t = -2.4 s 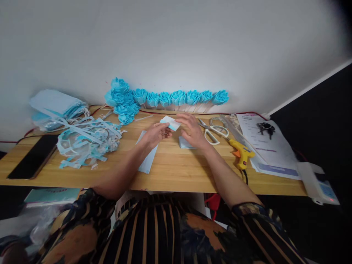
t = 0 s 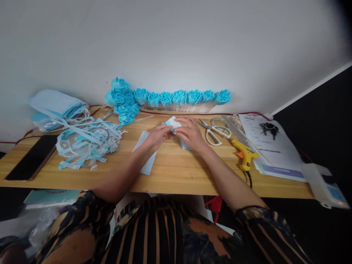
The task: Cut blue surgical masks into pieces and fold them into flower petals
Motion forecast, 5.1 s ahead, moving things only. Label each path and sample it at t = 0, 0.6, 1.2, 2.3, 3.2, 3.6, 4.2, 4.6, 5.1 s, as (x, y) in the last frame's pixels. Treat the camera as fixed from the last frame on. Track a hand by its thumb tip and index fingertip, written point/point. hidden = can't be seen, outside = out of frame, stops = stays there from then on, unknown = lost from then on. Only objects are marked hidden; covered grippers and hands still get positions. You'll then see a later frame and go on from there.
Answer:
small light blue mask piece: (173, 124) (174, 123) (175, 123) (179, 126) (181, 131) (181, 132) (180, 127) (178, 125) (177, 125)
left hand: (175, 126)/(173, 129) (175, 125)/(174, 129) (177, 128)/(174, 132) (176, 128)/(174, 132) (180, 132)/(178, 134) (180, 133)/(176, 136) (178, 131)/(175, 133) (178, 130)/(173, 132) (177, 126)/(172, 131)
right hand: (176, 132)/(173, 133) (178, 128)/(179, 128) (178, 128)/(177, 121) (177, 129)/(178, 127) (178, 129)/(182, 133) (177, 129)/(181, 133) (180, 125)/(180, 128) (180, 125)/(179, 128) (179, 131)/(177, 127)

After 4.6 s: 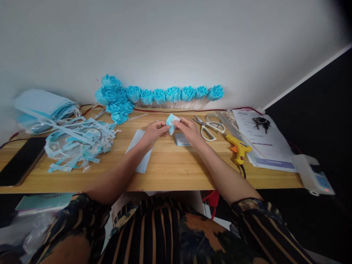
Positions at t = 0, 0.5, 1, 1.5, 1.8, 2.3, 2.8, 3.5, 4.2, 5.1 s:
small light blue mask piece: (172, 122) (171, 122) (165, 116) (166, 119) (166, 118) (167, 119) (167, 118) (168, 120) (173, 121) (173, 131)
left hand: (172, 127)/(168, 129) (170, 122)/(166, 128) (166, 120)/(164, 125) (167, 120)/(164, 125) (167, 121)/(164, 125) (167, 120)/(164, 127) (168, 121)/(167, 126) (170, 122)/(168, 127) (172, 126)/(168, 128) (173, 125)/(171, 127)
right hand: (174, 122)/(173, 125) (173, 128)/(171, 124) (176, 124)/(174, 115) (177, 127)/(171, 121) (175, 128)/(166, 120) (170, 128)/(168, 129) (172, 125)/(172, 125) (171, 125)/(170, 117) (170, 127)/(172, 120) (175, 122)/(174, 123)

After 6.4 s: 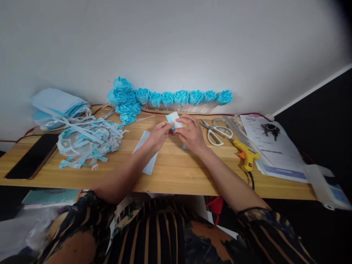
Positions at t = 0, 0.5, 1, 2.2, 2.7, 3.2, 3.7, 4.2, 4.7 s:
small light blue mask piece: (174, 120) (173, 121) (175, 123) (180, 123) (180, 130) (180, 132) (176, 133) stops
left hand: (176, 123)/(171, 127) (175, 124)/(173, 126) (177, 127)/(175, 129) (178, 126)/(177, 122) (181, 130)/(177, 135) (180, 129)/(177, 133) (176, 127)/(175, 131) stops
right hand: (177, 132)/(174, 133) (179, 129)/(178, 129) (181, 126)/(181, 128) (179, 128)/(179, 119) (182, 125)/(181, 124) (181, 126)/(181, 125) (183, 131)/(178, 130) (183, 131)/(178, 131) (179, 128)/(179, 133)

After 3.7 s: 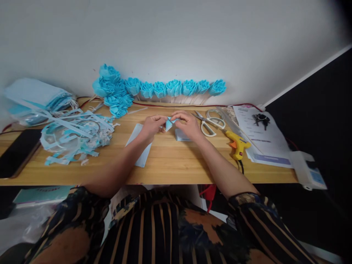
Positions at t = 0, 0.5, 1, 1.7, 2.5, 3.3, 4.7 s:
small light blue mask piece: (169, 124) (170, 124) (168, 123) (174, 118) stops
right hand: (176, 122)/(171, 122) (176, 123)/(171, 122) (172, 119)/(172, 124) (172, 120)/(175, 124) (177, 114)/(175, 116) (175, 118)/(174, 120) (172, 119)/(173, 121)

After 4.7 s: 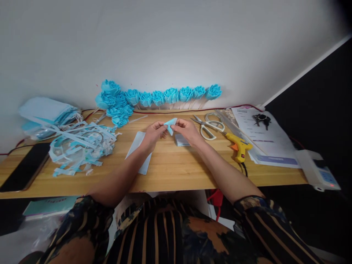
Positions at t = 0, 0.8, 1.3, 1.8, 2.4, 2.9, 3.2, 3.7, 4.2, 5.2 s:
small light blue mask piece: (171, 125) (170, 126) (171, 128) (170, 129) (169, 130) (171, 131) (173, 130) (164, 119) (168, 121) (170, 124)
left hand: (169, 125)/(166, 127) (167, 122)/(166, 127) (169, 124)/(166, 128) (168, 123)/(167, 128) (171, 127)/(167, 128) (172, 128)/(168, 131) (174, 131)/(169, 134) (163, 119)/(160, 125) (169, 125)/(165, 129) (170, 128)/(166, 131)
right hand: (171, 126)/(172, 127) (170, 126)/(172, 127) (170, 126)/(172, 129) (171, 124)/(172, 128) (171, 125)/(173, 129) (171, 127)/(178, 131) (172, 126)/(173, 128) (176, 127)/(168, 119) (170, 127)/(169, 128) (170, 127)/(169, 125)

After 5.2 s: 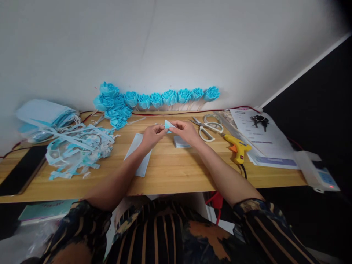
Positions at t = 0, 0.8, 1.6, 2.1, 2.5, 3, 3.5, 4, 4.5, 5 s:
left hand: (169, 130)/(165, 133) (168, 128)/(166, 130) (168, 126)/(164, 131) (164, 123)/(160, 130) (163, 122)/(160, 129) (165, 123)/(161, 129) (166, 123)/(162, 129) (166, 124)/(163, 129) (169, 127)/(165, 132) (171, 130)/(167, 132)
right hand: (169, 129)/(168, 126) (171, 125)/(172, 126) (169, 126)/(171, 129) (176, 121)/(173, 117) (170, 129)/(163, 127) (167, 128)/(168, 129) (168, 128)/(170, 127) (168, 128)/(166, 123) (169, 127)/(172, 129) (170, 126)/(171, 126)

